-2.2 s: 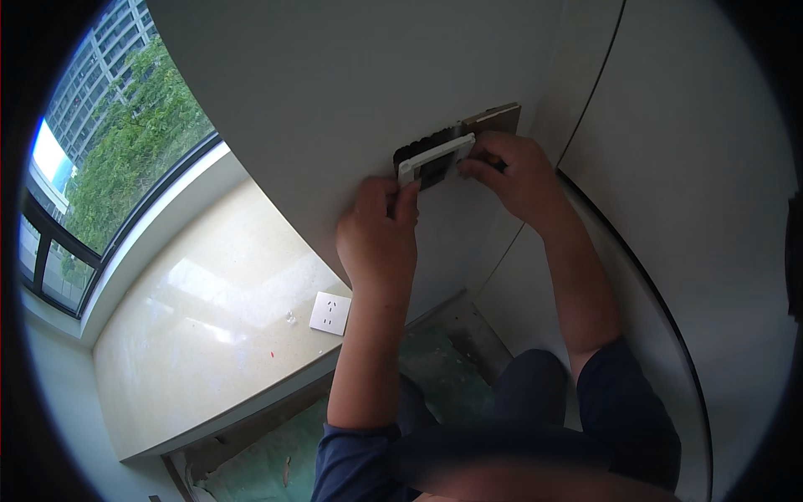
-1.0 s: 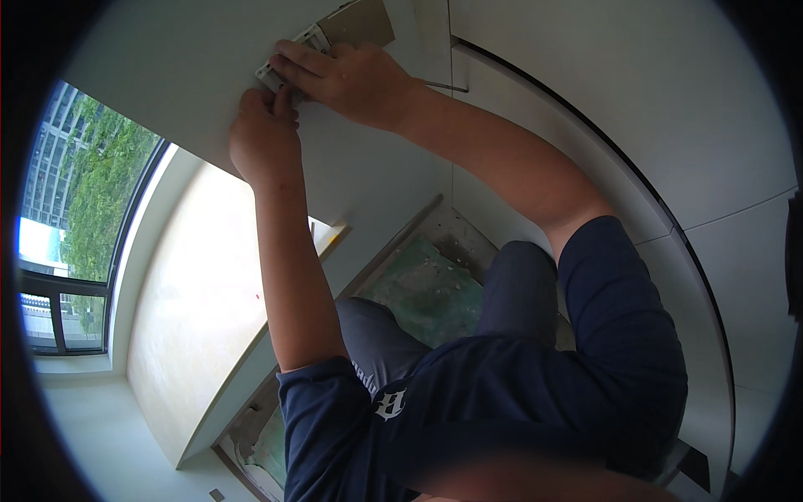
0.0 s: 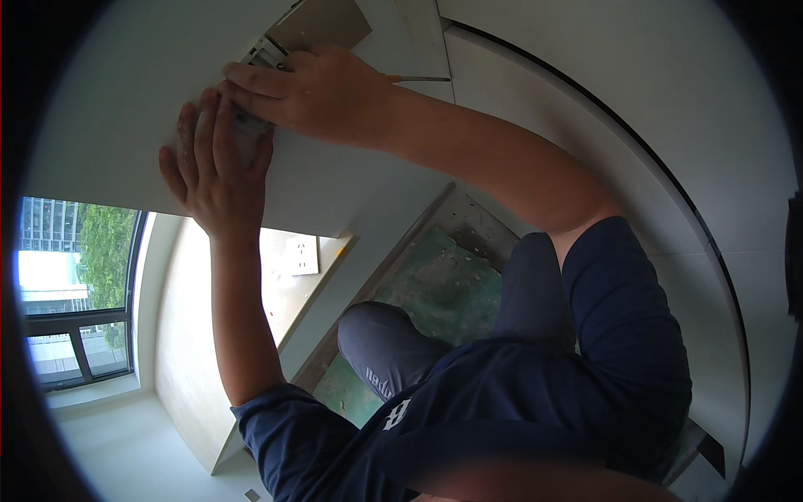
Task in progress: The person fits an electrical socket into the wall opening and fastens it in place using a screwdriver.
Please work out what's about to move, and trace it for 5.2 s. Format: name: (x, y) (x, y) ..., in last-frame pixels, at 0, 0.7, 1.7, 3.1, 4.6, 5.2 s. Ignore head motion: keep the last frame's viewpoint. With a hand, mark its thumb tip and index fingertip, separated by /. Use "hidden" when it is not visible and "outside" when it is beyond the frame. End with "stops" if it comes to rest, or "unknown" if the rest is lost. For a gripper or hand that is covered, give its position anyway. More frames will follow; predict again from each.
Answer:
white electrical socket with black center: (255, 85) (252, 87) (247, 83) (251, 83) (265, 87) (274, 86)
green and orange screwdriver: (397, 79) (396, 76) (389, 72) (518, 312) (468, 125) (426, 118)
left hand: (264, 126)/(229, 106) (265, 128)/(230, 105) (272, 123)/(219, 94) (263, 118)/(255, 75) (271, 114)/(267, 70) (274, 115)/(273, 73)
right hand: (274, 101)/(237, 95) (273, 105)/(254, 98) (257, 100)/(248, 95) (526, 287)/(512, 282) (512, 179)/(530, 133) (482, 170)/(492, 129)

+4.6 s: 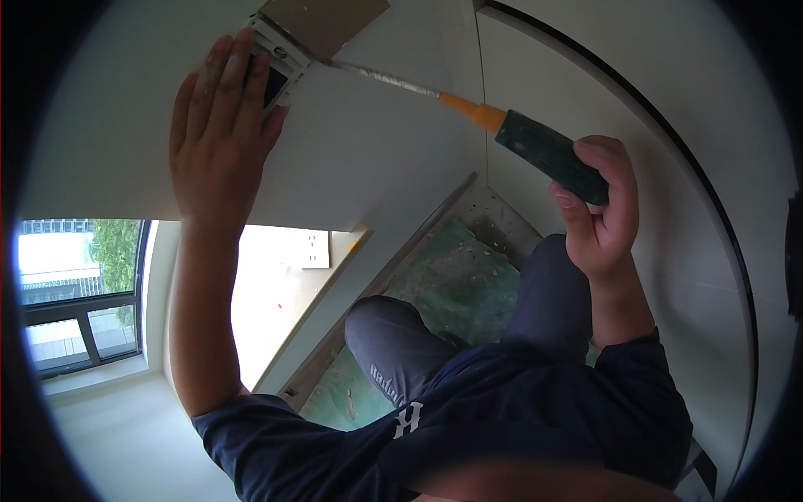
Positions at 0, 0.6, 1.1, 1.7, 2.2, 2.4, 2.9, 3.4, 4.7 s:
white electrical socket with black center: (267, 73) (278, 72) (283, 70) (292, 72) (299, 63) (301, 63) (299, 60) (298, 55) (291, 62)
green and orange screwdriver: (504, 125) (458, 116) (450, 111) (406, 149) (400, 135) (405, 123) (406, 118) (366, 135) (417, 113)
left hand: (276, 103)/(268, 53) (279, 104)/(276, 57) (283, 104)/(277, 56) (289, 104)/(286, 55) (293, 102)/(290, 50) (292, 102)/(290, 52) (290, 100)/(288, 50) (289, 96)/(285, 44) (285, 98)/(277, 51)
right hand: (551, 193)/(577, 141) (521, 183)/(543, 140) (515, 179)/(528, 141) (469, 253)/(500, 201) (474, 221)/(515, 203) (478, 195)/(516, 173) (480, 197)/(523, 167) (444, 235)/(481, 200) (489, 195)/(545, 158)

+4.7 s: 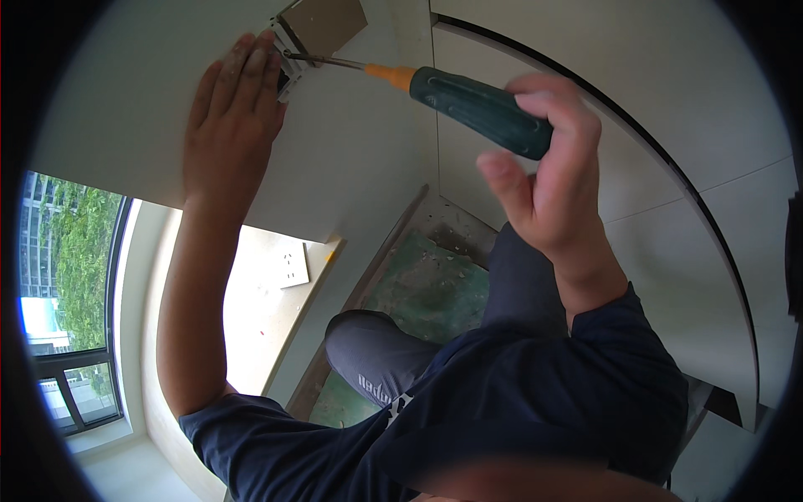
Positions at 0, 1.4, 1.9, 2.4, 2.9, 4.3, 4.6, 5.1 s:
white electrical socket with black center: (284, 68) (285, 65) (279, 67) hidden hidden (261, 78) (256, 80) (254, 81)
green and orange screwdriver: (417, 83) (417, 70) (410, 77) (410, 89) (422, 69) (423, 102) (397, 100) (400, 101)
right hand: (471, 140)/(509, 98) (487, 122)/(525, 76) (468, 161)/(504, 109) (466, 183)/(488, 131) (474, 132)/(517, 83) (438, 149)/(466, 115) (439, 158)/(453, 140) (428, 176)/(459, 129)

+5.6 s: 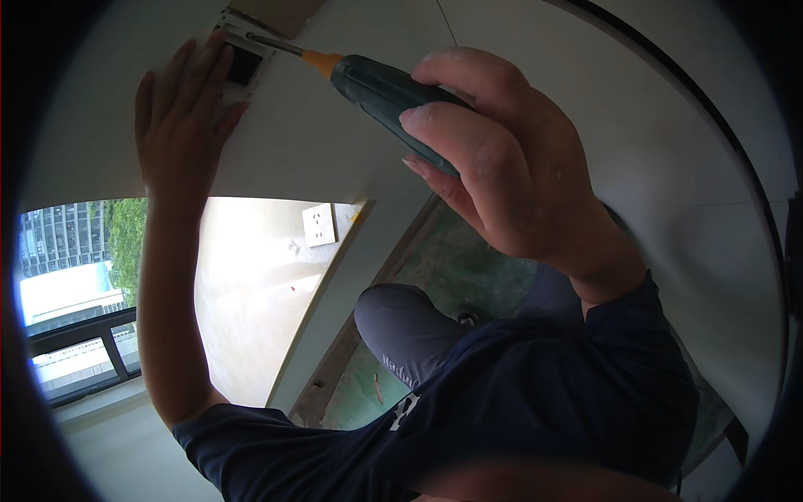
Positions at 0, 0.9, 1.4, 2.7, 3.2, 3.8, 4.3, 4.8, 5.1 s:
white electrical socket with black center: (241, 64) (244, 66) (239, 64) (236, 60) (243, 50) (263, 44) (265, 47) (268, 50) (272, 42)
green and orange screwdriver: (340, 70) (352, 82) (342, 139) (309, 134) (280, 128) (279, 179) (325, 206) (313, 125) (314, 126)
left hand: (233, 103)/(228, 51) (236, 106)/(231, 53) (218, 108)/(224, 54) (228, 91)/(234, 40) (235, 84)/(237, 31) (235, 84)/(246, 24) (260, 84)/(250, 22) (258, 90)/(243, 25) (255, 94)/(240, 30)
right hand: (422, 151)/(408, 122) (414, 168)/(417, 127) (408, 213)/(428, 180) (381, 193)/(370, 180) (338, 241)/(339, 227) (354, 269)/(326, 291) (381, 261)/(378, 222) (392, 215)/(413, 124) (424, 212)/(419, 145)

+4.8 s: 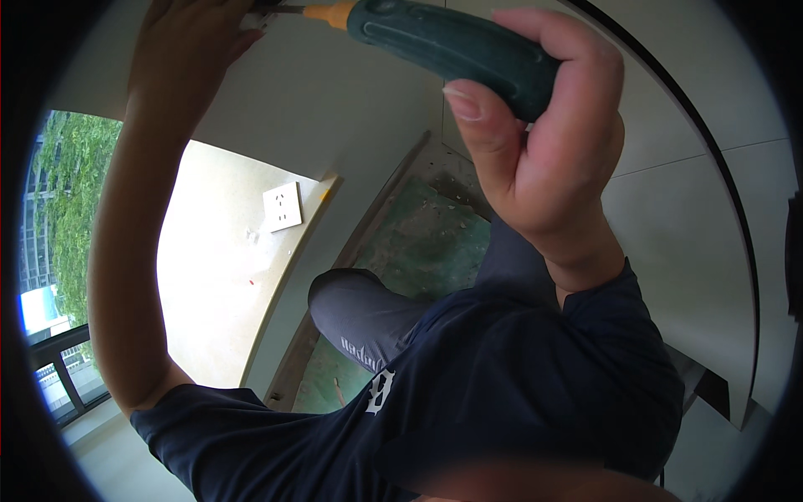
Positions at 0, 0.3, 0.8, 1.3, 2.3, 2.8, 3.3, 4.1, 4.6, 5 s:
white electrical socket with black center: (260, 6) outside outside outside outside (254, 10) (292, 15) (276, 6) (275, 13) outside
green and orange screwdriver: (364, 19) (354, 28) (352, 28) (347, 41) (342, 57) (342, 96) (373, 118) (380, 92) (382, 96) (368, 121)
right hand: (415, 122)/(466, 27) (437, 130)/(462, 49) (428, 129)/(468, 52) (396, 169)/(455, 61) (407, 162)/(448, 89) (401, 185)/(436, 117) (429, 207)/(467, 158) (458, 198)/(485, 85) (464, 193)/(488, 88) (446, 130)/(438, 155)

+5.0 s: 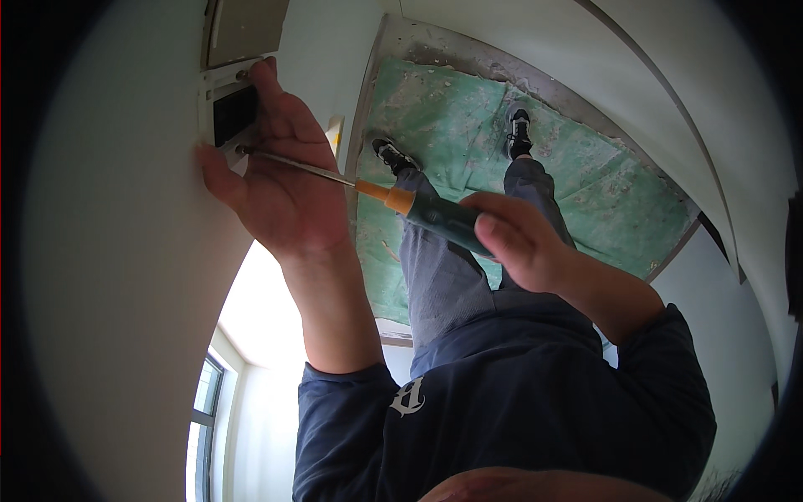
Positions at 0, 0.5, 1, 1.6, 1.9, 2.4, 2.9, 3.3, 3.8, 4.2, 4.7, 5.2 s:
white electrical socket with black center: (235, 114) (232, 120) (225, 121) (213, 127) (223, 124) (223, 123) (222, 122) (223, 122) (220, 123) stops
green and orange screwdriver: (413, 206) (422, 179) (416, 233) (422, 219) (423, 210) (426, 232) (439, 212) (437, 203) (431, 201) (439, 189) (439, 197) (432, 201)
left hand: (188, 169)/(240, 79) (183, 177)/(238, 81) (184, 189)/(236, 80) (187, 194)/(252, 82) (205, 194)/(237, 73) (190, 191)/(250, 70) (197, 190)/(242, 61) (201, 188)/(244, 60) (192, 188)/(263, 66) (181, 186)/(246, 74) (182, 184)/(243, 71) (174, 185)/(244, 72)
right hand: (467, 236)/(457, 206) (490, 222)/(496, 172) (474, 277)/(463, 244) (487, 257)/(511, 206) (499, 261)/(498, 208) (483, 293)/(485, 221) (516, 292)/(535, 215) (529, 278)/(539, 187) (507, 256)/(505, 186) (554, 233)/(521, 176) (505, 265)/(515, 186) (512, 271)/(517, 187)

